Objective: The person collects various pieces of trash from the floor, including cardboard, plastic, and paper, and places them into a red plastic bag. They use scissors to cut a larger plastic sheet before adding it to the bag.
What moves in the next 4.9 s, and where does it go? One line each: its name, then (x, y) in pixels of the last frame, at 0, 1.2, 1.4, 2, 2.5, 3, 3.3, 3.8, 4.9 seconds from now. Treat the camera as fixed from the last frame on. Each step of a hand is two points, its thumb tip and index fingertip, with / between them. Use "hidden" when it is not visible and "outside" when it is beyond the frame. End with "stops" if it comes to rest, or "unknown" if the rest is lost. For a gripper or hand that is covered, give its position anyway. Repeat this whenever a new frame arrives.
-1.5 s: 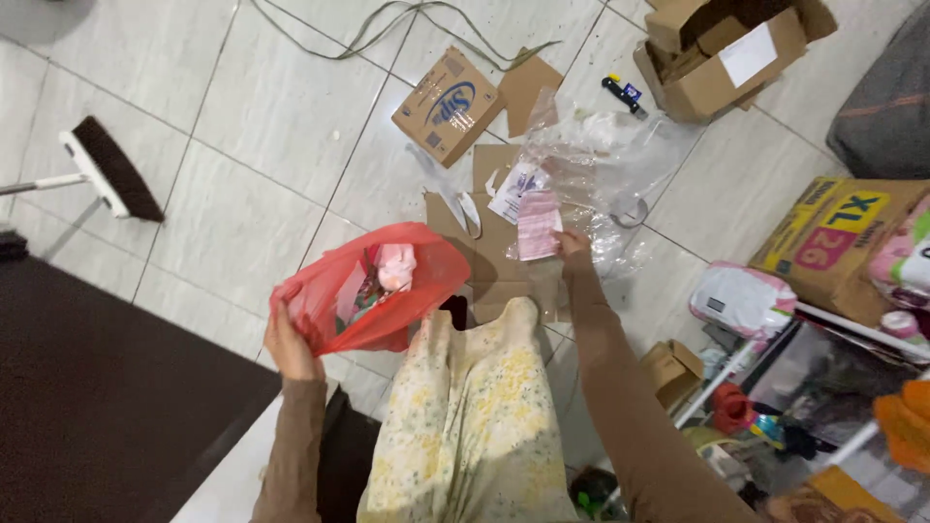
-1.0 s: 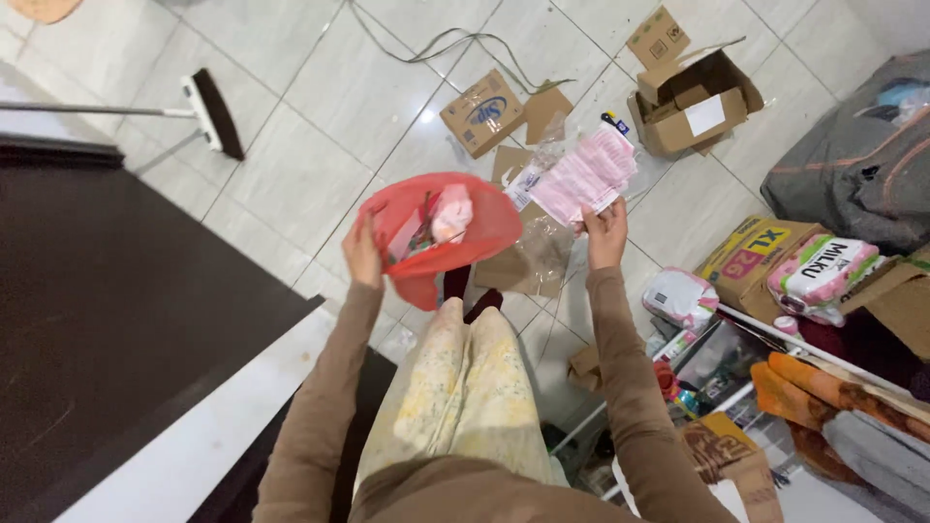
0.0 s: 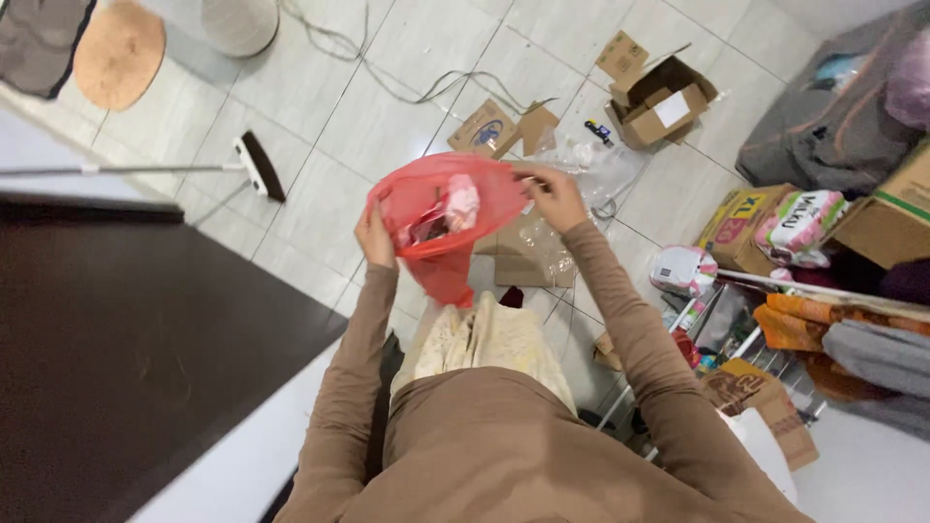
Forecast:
red plastic bag: (443, 218) (338, 108) (366, 129) (433, 144) (422, 140) (444, 139) (432, 156) (418, 199) (406, 233)
white paper with purple print: (527, 184) (527, 184) (527, 184) (527, 184) (519, 174) (530, 136) (483, 151) (420, 144) hidden
left hand: (374, 197)/(379, 193) (278, 37)/(291, 44) (308, 62)/(320, 67) (396, 103)/(404, 110) (386, 97)/(392, 103) (415, 100)/(419, 107) (415, 113)/(415, 121) (408, 133)/(415, 138) (428, 176)/(432, 180)
right hand: (529, 186)/(512, 169) (511, 243)/(529, 249) (512, 230)/(526, 239) (495, 197)/(526, 205) (504, 201)/(515, 204) (504, 185)/(498, 193) (471, 206)/(480, 213) (394, 156)/(429, 150) (431, 360)/(444, 373)

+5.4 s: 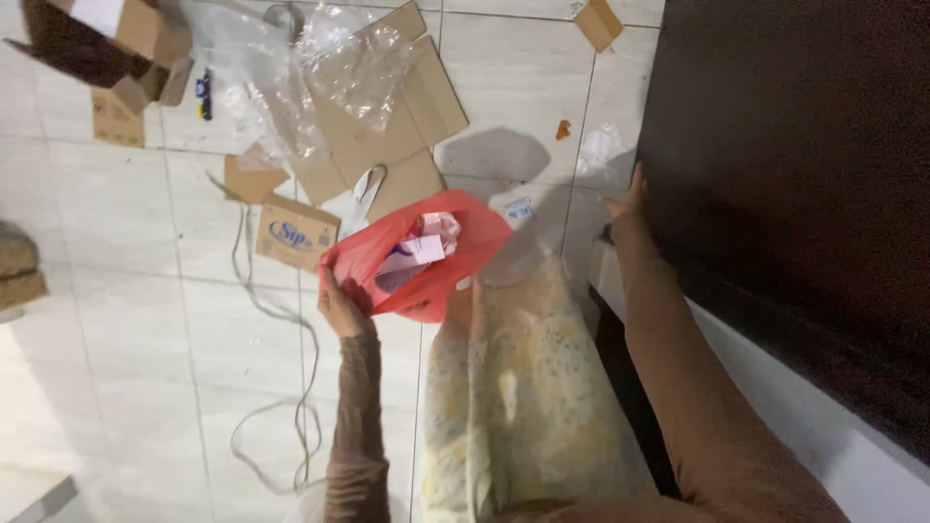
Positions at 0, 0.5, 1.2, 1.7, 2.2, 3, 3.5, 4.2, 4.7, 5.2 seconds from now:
red plastic bag: (414, 256) (419, 202) (439, 213) (432, 284) (416, 383) outside outside outside outside outside
crumpled white scrap: (600, 150) (588, 149) (569, 156) (581, 153) (484, 275) (310, 496) hidden hidden hidden hidden
left hand: (316, 267)/(330, 257) (333, 207)/(347, 198) (359, 221)/(376, 219) (328, 288)/(350, 279) (284, 394)/(317, 362) outside outside outside outside outside
right hand: (598, 195)/(643, 163) (576, 166)/(598, 131) (560, 168)/(564, 159) (567, 159)/(577, 149) (468, 286)/(488, 237) (332, 505)/(322, 459) (251, 312)/(254, 304) (390, 328)/(410, 316) (204, 253)/(213, 249) (103, 252)/(128, 244)

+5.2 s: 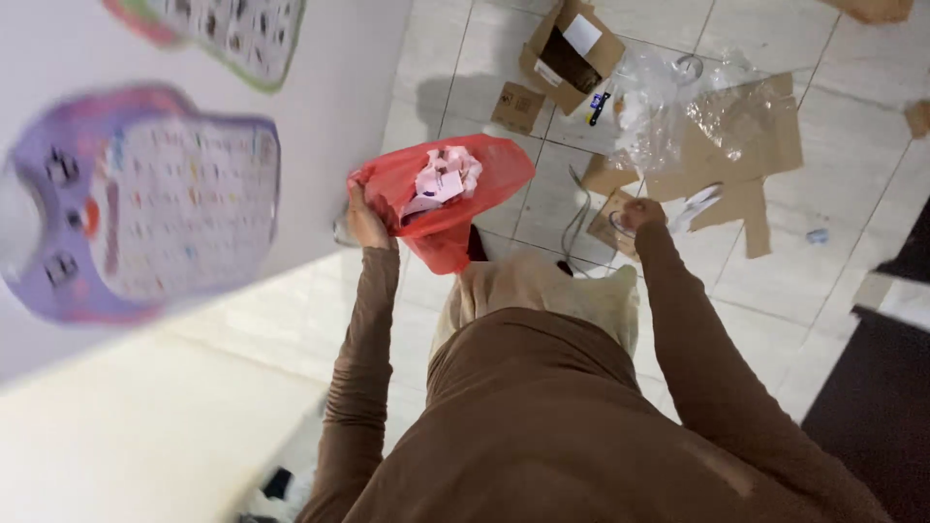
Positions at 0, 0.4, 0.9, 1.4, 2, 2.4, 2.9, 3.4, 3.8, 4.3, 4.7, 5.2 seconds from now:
red plastic bag: (440, 189) (406, 75) outside (447, 3) outside outside outside outside outside outside outside outside
open cardboard box with white label: (571, 54) (571, 54) (571, 54) (564, 50) outside outside outside outside outside hidden hidden hidden
left hand: (342, 172)/(363, 162) (319, 24)/(339, 30) outside outside outside outside outside outside outside outside outside outside
right hand: (614, 207)/(622, 205) (590, 191)/(601, 190) (552, 99)/(568, 95) (537, 92)/(541, 95) (631, 7)/outside outside outside outside outside outside outside (527, 2)/outside

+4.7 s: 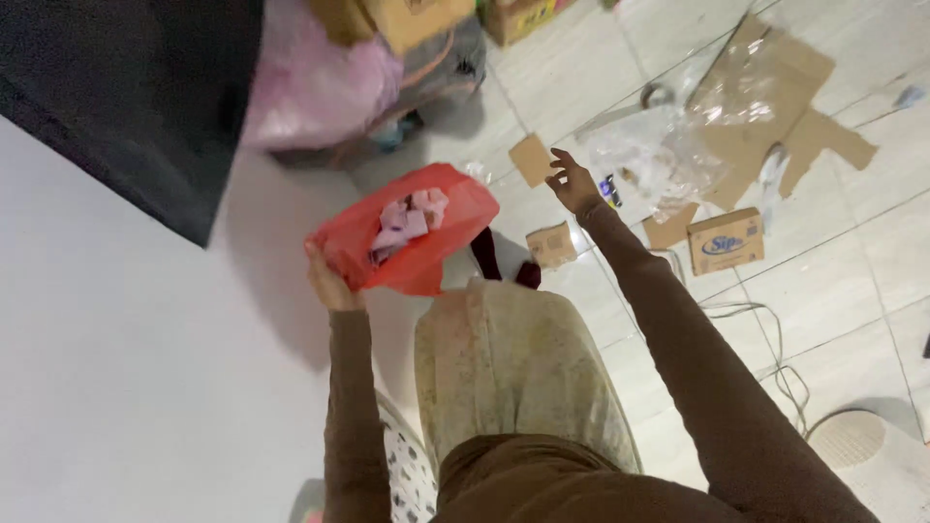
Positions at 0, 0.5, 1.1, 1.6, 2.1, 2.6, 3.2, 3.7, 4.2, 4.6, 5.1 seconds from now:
red plastic bag: (407, 230) (430, 234) (423, 226) (493, 207) (574, 225) (565, 224) (555, 135) (549, 104) (565, 98) (610, 106) (648, 137)
small clear plastic scrap: (477, 174) (477, 174) (506, 183) (590, 178) hidden hidden hidden hidden hidden hidden hidden
large clear plastic sheet: (651, 160) (651, 160) (651, 160) (651, 160) (651, 160) (651, 160) (651, 160) (651, 160) (704, 114) (802, 181) (855, 217)
left hand: (303, 230)/(321, 218) (364, 260)/(372, 253) (370, 242)/(381, 238) (419, 199)/(432, 193) (505, 176)/(510, 171) (515, 171)/(508, 164) (497, 82)/(494, 91) (497, 56)/(497, 67) (521, 42)/(518, 53) (568, 18)/(566, 36) (620, 30)/(612, 37)
right hand: (548, 174)/(552, 144) (499, 199)/(501, 174) (502, 197)/(516, 186) (603, 188)/(599, 184) (540, 240)/(543, 226) (686, 263)/(686, 255) (696, 170)/(715, 165) (635, 144)/(637, 139) (744, 120)/(772, 114) (852, 216)/(865, 218) (866, 255)/(878, 261)

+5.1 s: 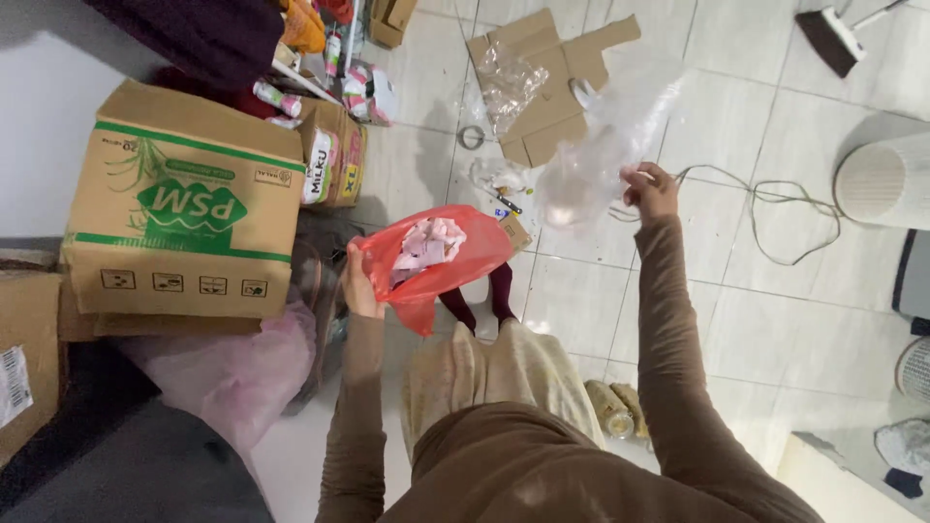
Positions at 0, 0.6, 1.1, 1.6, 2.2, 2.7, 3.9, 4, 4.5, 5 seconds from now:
red plastic bag: (432, 257) (457, 295) (496, 310) (508, 310) (457, 337) (303, 400) (370, 352) (393, 350) (498, 317) (488, 269)
large clear plastic sheet: (610, 145) (628, 153) (530, 141) (522, 169) (380, 281) outside hidden hidden hidden hidden
left hand: (354, 243)/(360, 238) (404, 250)/(385, 245) (454, 261)/(449, 249) (484, 265)/(457, 253) (378, 318)/(378, 320) (236, 414)/(243, 403) (314, 379)/(315, 373) (335, 379)/(336, 371) (436, 342)/(443, 350) (459, 301)/(463, 303)
right hand: (626, 174)/(636, 170) (656, 171)/(644, 150) (578, 185)/(566, 175) (555, 180)/(548, 187) (385, 296)/(367, 268) outside (308, 156)/(271, 151) (385, 143)/(359, 138) (557, 159)/(546, 152) (523, 204)/(521, 190)

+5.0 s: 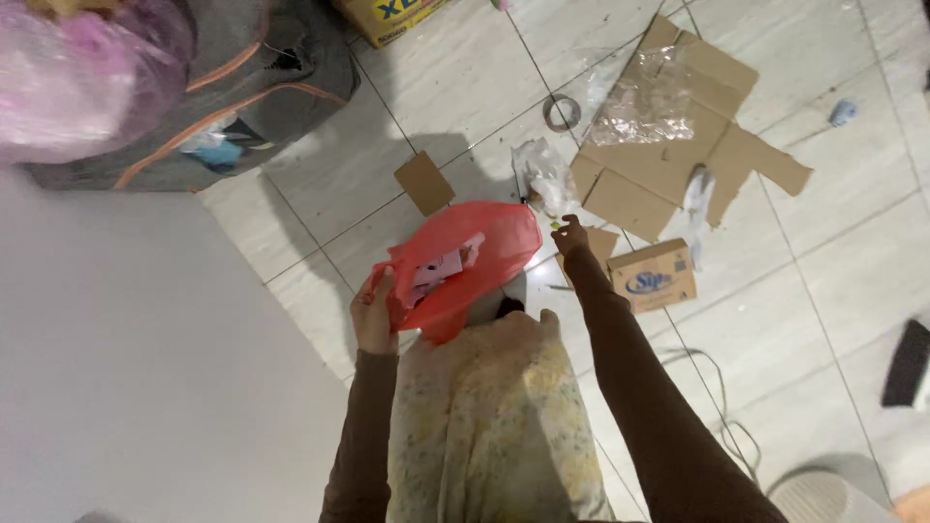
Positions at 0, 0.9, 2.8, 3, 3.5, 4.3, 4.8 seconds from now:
red plastic bag: (459, 266) (449, 247) outside outside outside outside outside
small crumpled whitish plastic bag: (545, 174) (579, 166) (281, 470) outside outside outside outside
left hand: (387, 268)/(388, 275) (380, 245)/(380, 247) outside outside outside outside outside
right hand: (552, 232)/(564, 218) (592, 180)/(587, 185) outside outside (539, 363)/(539, 366) outside (469, 489)/(481, 501)

